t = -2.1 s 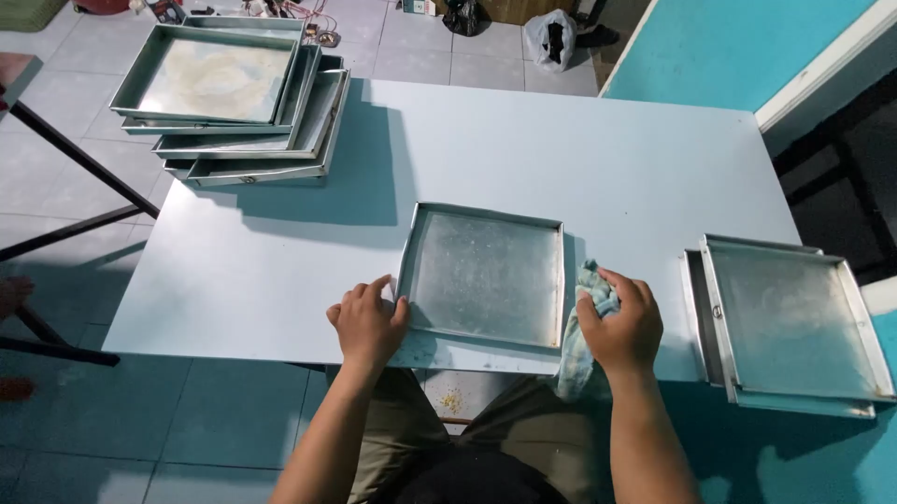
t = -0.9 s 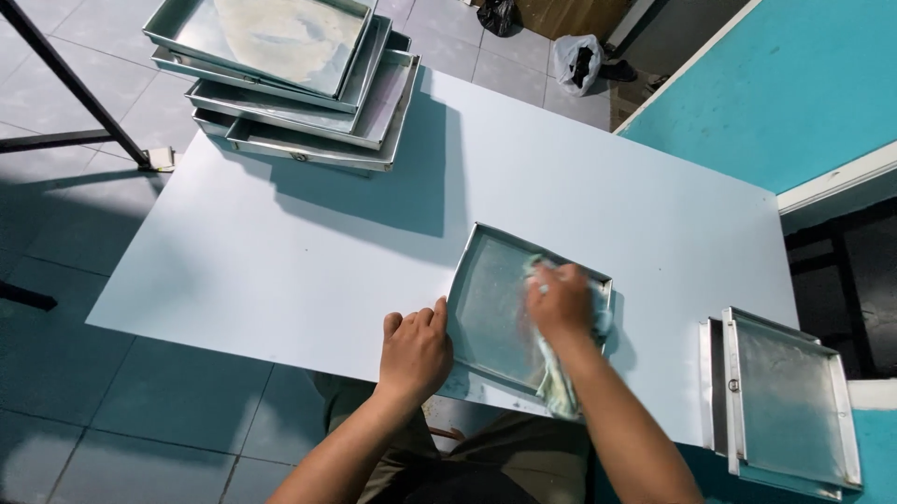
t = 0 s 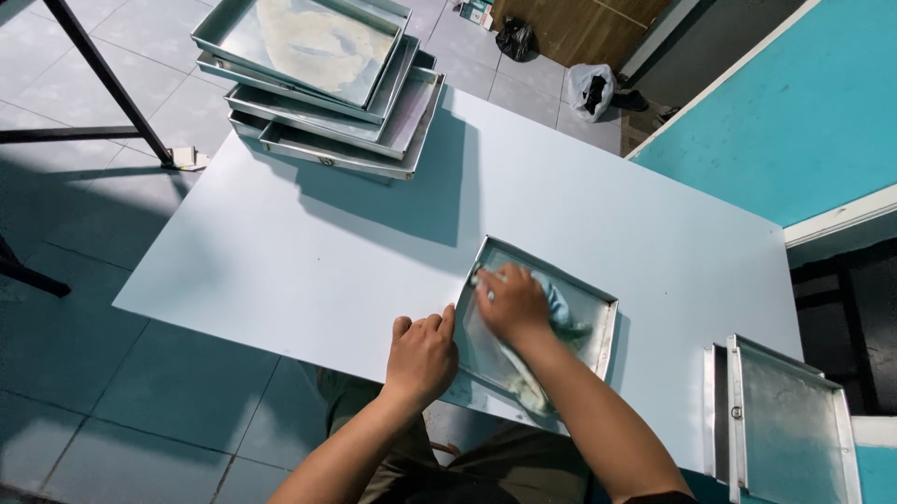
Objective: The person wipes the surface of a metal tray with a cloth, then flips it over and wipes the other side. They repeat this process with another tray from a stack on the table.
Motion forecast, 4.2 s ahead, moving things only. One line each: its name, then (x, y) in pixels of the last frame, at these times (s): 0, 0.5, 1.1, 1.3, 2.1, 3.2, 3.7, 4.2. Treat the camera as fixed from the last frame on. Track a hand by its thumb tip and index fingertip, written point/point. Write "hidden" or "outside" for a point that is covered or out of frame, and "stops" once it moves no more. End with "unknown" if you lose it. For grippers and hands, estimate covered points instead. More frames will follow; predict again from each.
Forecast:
square metal tray: (534, 325) (535, 325) (534, 335) (532, 335) (528, 323) (485, 276) (615, 378) (874, 466)
blue-green cloth: (547, 319) (546, 333) (544, 344) (581, 357) (497, 312) (581, 353) stops
left hand: (445, 336)/(450, 311) (444, 337)/(447, 308) (442, 338)/(449, 308) (441, 341)/(451, 308) (441, 334)/(446, 305) (425, 318)/(416, 291) (509, 354)/(513, 324) (522, 372)/(517, 324)
right hand: (482, 291)/(480, 276) (467, 326)/(461, 310) (529, 396)/(543, 400) (585, 404)/(589, 412) (472, 322)/(469, 310) (574, 464)/(561, 426) (682, 481)/(666, 445) outside

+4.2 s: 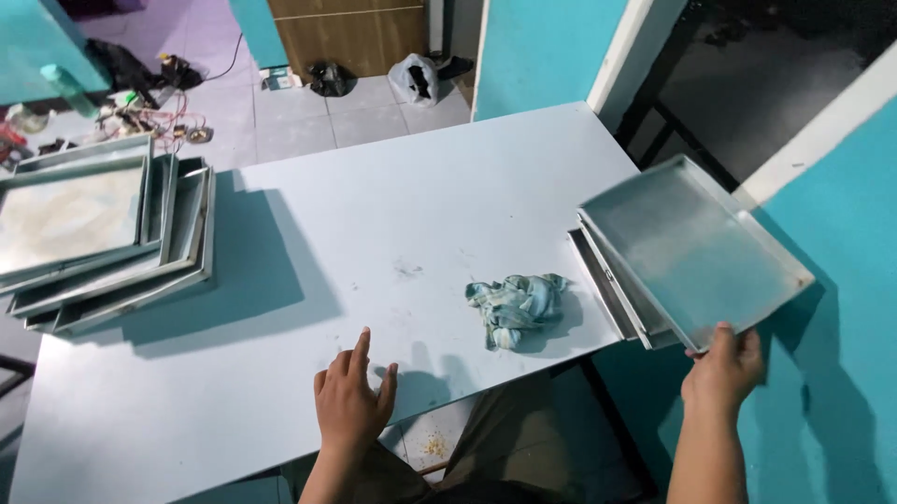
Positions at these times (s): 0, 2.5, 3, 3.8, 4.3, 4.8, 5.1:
square metal tray: (694, 251) hidden hidden (675, 256) stops
blue-green cloth: (516, 307) (516, 307) (516, 307) (522, 301) (533, 301) (555, 295) (509, 314)
square metal tray with pale residue: (67, 217) (58, 226) (27, 232) (283, 288) (394, 332) (381, 346) (381, 346)
left hand: (393, 369)/(366, 332) (79, 264)/(83, 260) (50, 260)/(54, 242) (318, 344)/(322, 317) (447, 389)/(456, 351) (334, 395)/(346, 350) (336, 365)/(388, 313)

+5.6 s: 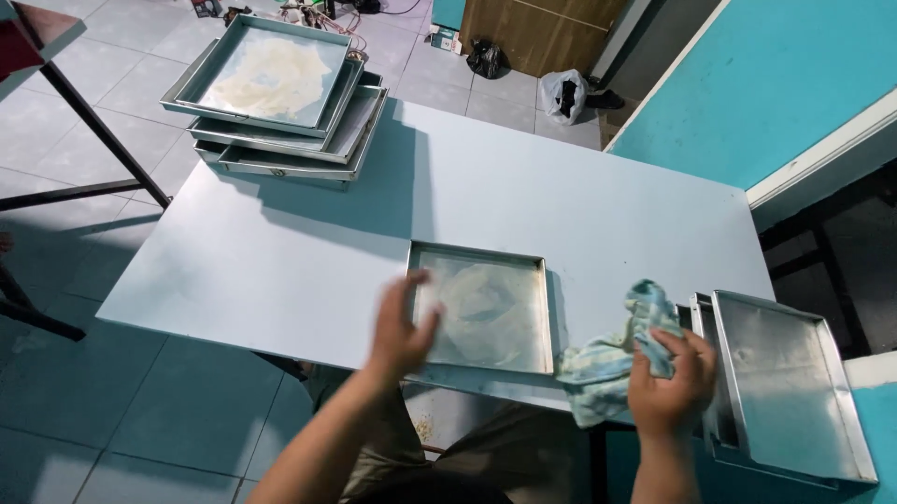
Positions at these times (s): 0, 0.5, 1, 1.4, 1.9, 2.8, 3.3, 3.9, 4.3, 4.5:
blue-green cloth: (619, 358) (576, 335) (541, 289) (553, 314) (555, 302) (580, 297) (578, 306) (579, 313) (557, 307) (556, 340)
left hand: (435, 307)/(426, 277) (405, 300)/(403, 279) stops
right hand: (644, 347)/(658, 336) (587, 323)/(581, 285) (514, 284)/(532, 283) (496, 306)/(500, 296) (490, 295)/(488, 281) (528, 281)/(527, 276) (522, 282)/(521, 280) (528, 282)/(522, 282) (495, 292)/(487, 293) (531, 288)/(525, 293)

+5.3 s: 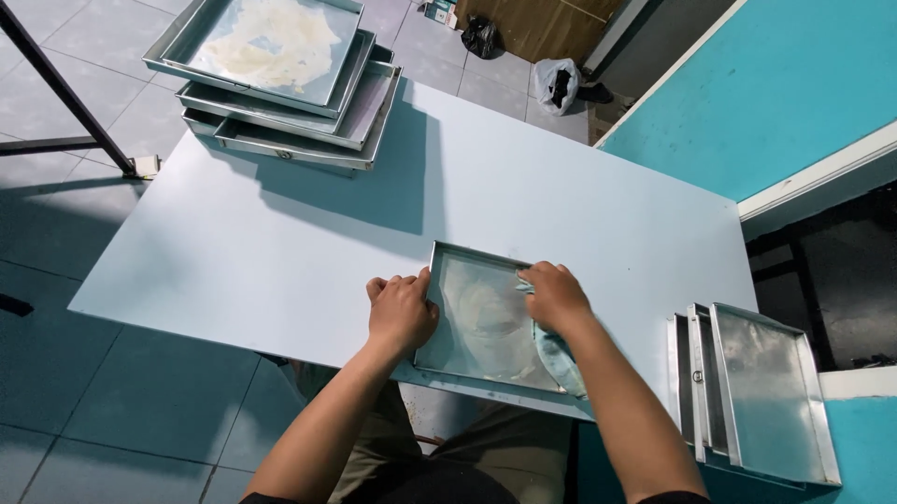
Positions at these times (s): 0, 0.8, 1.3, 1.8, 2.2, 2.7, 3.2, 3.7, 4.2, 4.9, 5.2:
blue-green cloth: (555, 350) (547, 351) (514, 294) (522, 312) (533, 323) (684, 270) (595, 301) (598, 302) (597, 324) (600, 357) (595, 333)
right hand: (535, 298)/(522, 278) (536, 298)/(523, 284) (451, 286)/(441, 269) (478, 286)/(463, 271) (536, 289)/(499, 263) (700, 270)/(674, 237) (534, 308)/(529, 285) (547, 306)/(540, 291) (545, 334)/(543, 331) (545, 358)/(544, 366) (549, 297)/(552, 305)

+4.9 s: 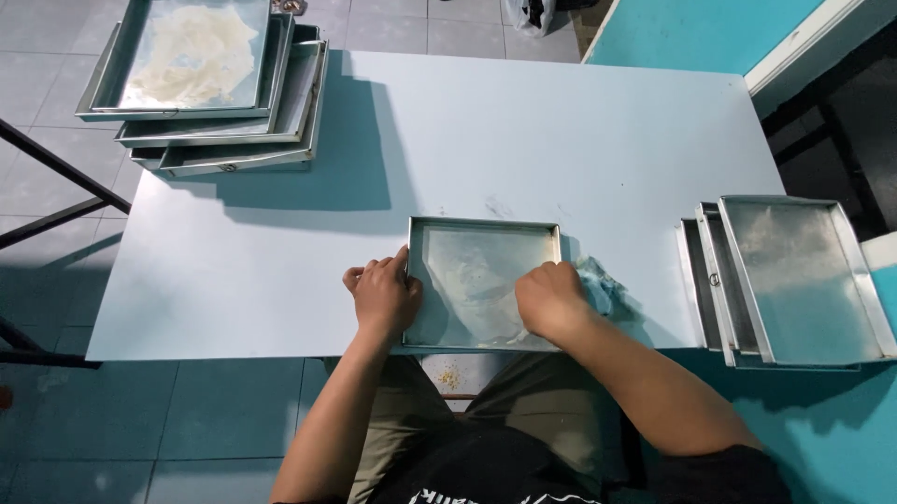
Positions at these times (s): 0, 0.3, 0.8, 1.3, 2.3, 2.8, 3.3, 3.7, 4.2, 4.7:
blue-green cloth: (596, 287) (589, 263) (601, 320) (585, 291) (587, 278) (583, 256) (592, 292) (587, 241) (601, 282) (600, 280)
right hand: (539, 302)/(541, 309) (533, 238)/(540, 245) (536, 321)/(543, 328) (529, 242)/(534, 247) (531, 295)/(536, 306) (527, 263)/(531, 273) (539, 314)/(549, 327) (530, 238)/(533, 250) (537, 289)/(540, 297) (533, 288)/(536, 297)

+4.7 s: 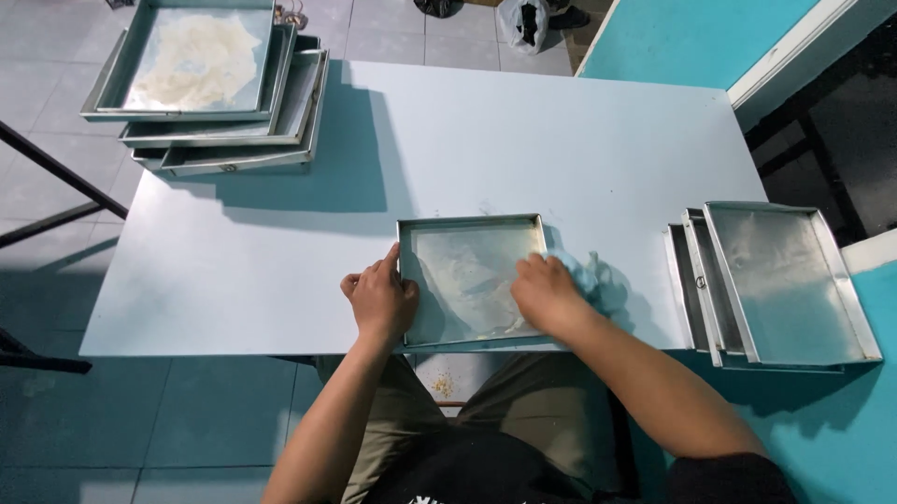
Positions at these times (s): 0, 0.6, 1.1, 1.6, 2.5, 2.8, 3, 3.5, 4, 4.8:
blue-green cloth: (590, 280) (579, 262) (587, 273) (581, 292) (580, 301) (569, 251) (566, 274) (574, 244) (586, 298) (577, 294)
right hand: (525, 289)/(528, 297) (523, 264)/(524, 273) (528, 262)/(529, 271) (529, 319)/(528, 323) (536, 304)/(517, 303) (519, 250)/(510, 252) (527, 298)/(514, 304) (520, 236)/(516, 239) (531, 315)/(529, 324) (533, 316)/(525, 323)

